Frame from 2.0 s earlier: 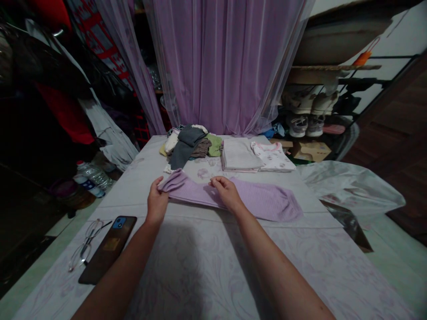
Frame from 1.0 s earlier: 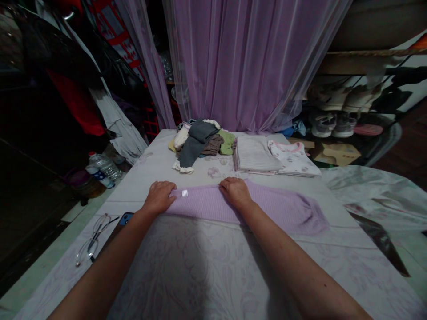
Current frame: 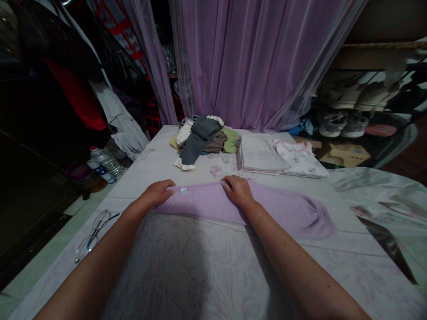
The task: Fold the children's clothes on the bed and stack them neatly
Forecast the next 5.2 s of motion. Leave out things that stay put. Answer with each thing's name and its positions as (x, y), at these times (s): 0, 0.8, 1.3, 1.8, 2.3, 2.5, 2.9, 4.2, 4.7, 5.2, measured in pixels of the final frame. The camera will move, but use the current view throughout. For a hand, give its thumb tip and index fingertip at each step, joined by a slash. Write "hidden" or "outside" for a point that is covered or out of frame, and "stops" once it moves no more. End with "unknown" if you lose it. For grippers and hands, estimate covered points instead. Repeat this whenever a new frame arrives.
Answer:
lilac ribbed children's pants: (240, 208) (245, 205) (246, 204) (248, 206) (255, 207) (266, 209) (271, 204) (266, 205) (269, 207) (220, 199)
left hand: (171, 191)/(175, 188) (166, 194)/(164, 186) (164, 195)/(161, 199) (168, 198)/(159, 201) (181, 186)/(173, 176) (209, 186)/(202, 174) (240, 205)/(242, 197) (212, 195)/(207, 186) (227, 196)/(222, 195) (189, 190)/(184, 183)
right hand: (223, 184)/(222, 181) (209, 221)/(208, 204) (208, 225)/(206, 207) (207, 229)/(204, 212) (222, 216)/(218, 204) (240, 201)/(235, 196) (248, 199)/(250, 190) (237, 211)/(239, 197) (240, 210)/(240, 196) (248, 216)/(248, 203)

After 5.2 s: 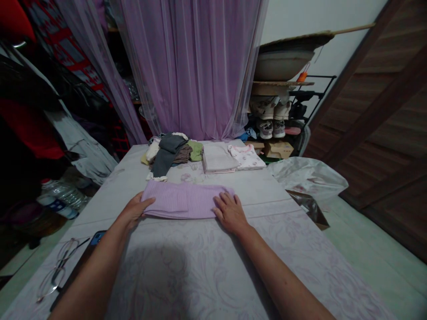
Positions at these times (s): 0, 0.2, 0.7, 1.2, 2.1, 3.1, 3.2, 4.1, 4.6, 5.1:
lilac ribbed children's pants: (189, 200) (191, 201) (214, 202) (213, 198) (211, 202) (214, 199) (214, 200) (230, 165) (225, 154) (218, 159)
left hand: (160, 197)/(157, 193) (164, 192)/(161, 187) (213, 191)/(212, 186) (214, 206)/(208, 193) (207, 194)/(200, 185) (199, 208)/(192, 197) (196, 205)/(191, 196) (182, 202)/(184, 197) (178, 198)/(178, 198) (179, 200)/(179, 200)
right hand: (214, 208)/(214, 198) (209, 209)/(208, 200) (225, 187)/(218, 187) (228, 191)/(232, 180) (216, 196)/(216, 188) (223, 194)/(226, 196) unknown

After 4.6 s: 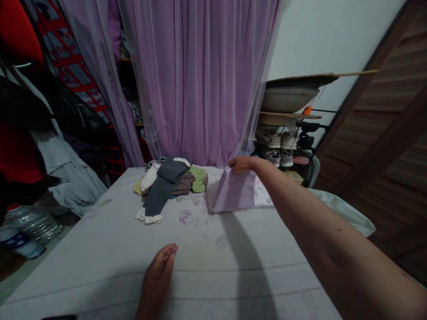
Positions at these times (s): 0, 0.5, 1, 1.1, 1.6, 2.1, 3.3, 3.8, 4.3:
lilac ribbed children's pants: (236, 190) (226, 192) (225, 194) (227, 192) (226, 190) (227, 185) stops
left hand: (174, 254)/(175, 249) (175, 256)/(175, 252) (176, 258)/(177, 254) (176, 258)/(177, 254) (178, 259)/(179, 255) (179, 257)/(181, 255) (179, 255)/(183, 254) (179, 255)/(183, 253) (198, 225)/(197, 219)
right hand: (236, 173)/(227, 172) (220, 172)/(215, 169) (218, 173)/(216, 166) (214, 179)/(212, 173) (209, 181)/(211, 173) (214, 191)/(217, 184) (212, 205)/(212, 194) (225, 247)/(221, 234) (256, 231)/(249, 228)

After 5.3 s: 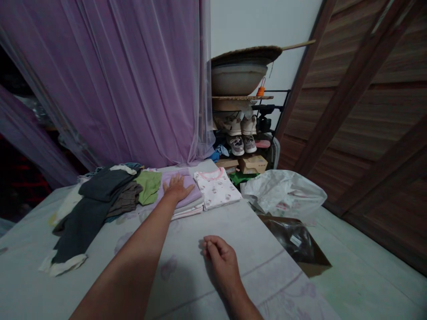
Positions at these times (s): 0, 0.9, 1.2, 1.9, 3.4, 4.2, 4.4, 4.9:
dark grey leggings with white frilled cuffs: (93, 206) (93, 206) (91, 204) hidden (56, 215) stops
heap of green, brown and cream children's clothes: (128, 196) (124, 196) (122, 195) hidden (98, 207) stops
left hand: (194, 184)/(183, 176) (146, 200)/(153, 188) (135, 197)/(141, 196) unknown
right hand: (206, 240)/(202, 240) (204, 245)/(199, 244) (205, 246)/(200, 245) (204, 246)/(199, 246) (204, 247)/(198, 245) (215, 211)/(205, 201) (211, 205)/(205, 200) (208, 206)/(202, 202)

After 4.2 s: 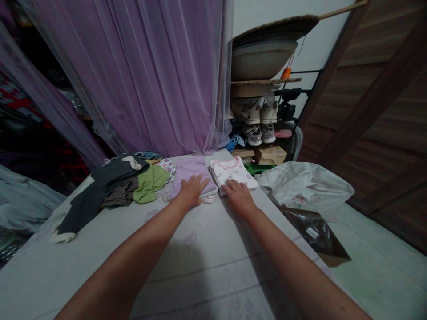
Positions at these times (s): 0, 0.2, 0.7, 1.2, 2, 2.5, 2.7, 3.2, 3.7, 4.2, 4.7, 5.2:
dark grey leggings with white frilled cuffs: (97, 190) (97, 190) (97, 190) (97, 190) (97, 190) (107, 197) (116, 206) (146, 246) (169, 242) (174, 245) (185, 239) (179, 274)
left hand: (200, 201)/(209, 179) (203, 198)/(210, 177) (199, 202)/(210, 182) (172, 224)/(175, 209) (74, 249)/(73, 241) (126, 248)/(133, 236) (139, 268)/(155, 252) (150, 276)/(172, 270) (149, 244)/(144, 235) (161, 259)/(172, 243) (127, 234)/(128, 227) (46, 283)/(59, 271)
right hand: (231, 197)/(221, 187) (227, 191)/(221, 186) (224, 192)/(218, 188) (213, 231)/(211, 217) (194, 265)/(188, 261) (193, 266)/(188, 260) (186, 278)/(190, 253) (185, 300)/(188, 272) (213, 275)/(215, 263) (219, 266)/(221, 242) (217, 259)/(224, 233) (265, 250)/(261, 232)

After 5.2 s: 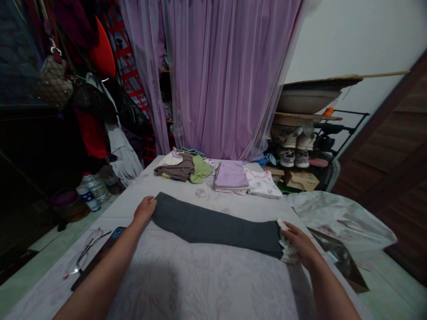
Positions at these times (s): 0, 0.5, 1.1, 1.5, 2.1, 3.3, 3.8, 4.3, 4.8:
dark grey leggings with white frilled cuffs: (217, 228) (216, 228) (215, 228) (217, 228) (211, 238) (204, 227) (210, 226) (206, 222) (210, 230)
left hand: (157, 199)/(158, 198) (174, 207)/(175, 200) (172, 205)/(174, 203) (167, 206)/(173, 203) (167, 211)/(168, 214) (176, 217)/(177, 207) (176, 222)/(178, 211) (157, 209)/(151, 203) (153, 220)/(150, 208)
right hand: (283, 229)/(281, 222) (270, 226)/(276, 218) (281, 219)/(280, 222) (280, 223)/(281, 231) (274, 233)/(275, 221) (273, 256)/(273, 260) (282, 246)/(281, 244) (280, 240)/(284, 251) (293, 242)/(298, 236)

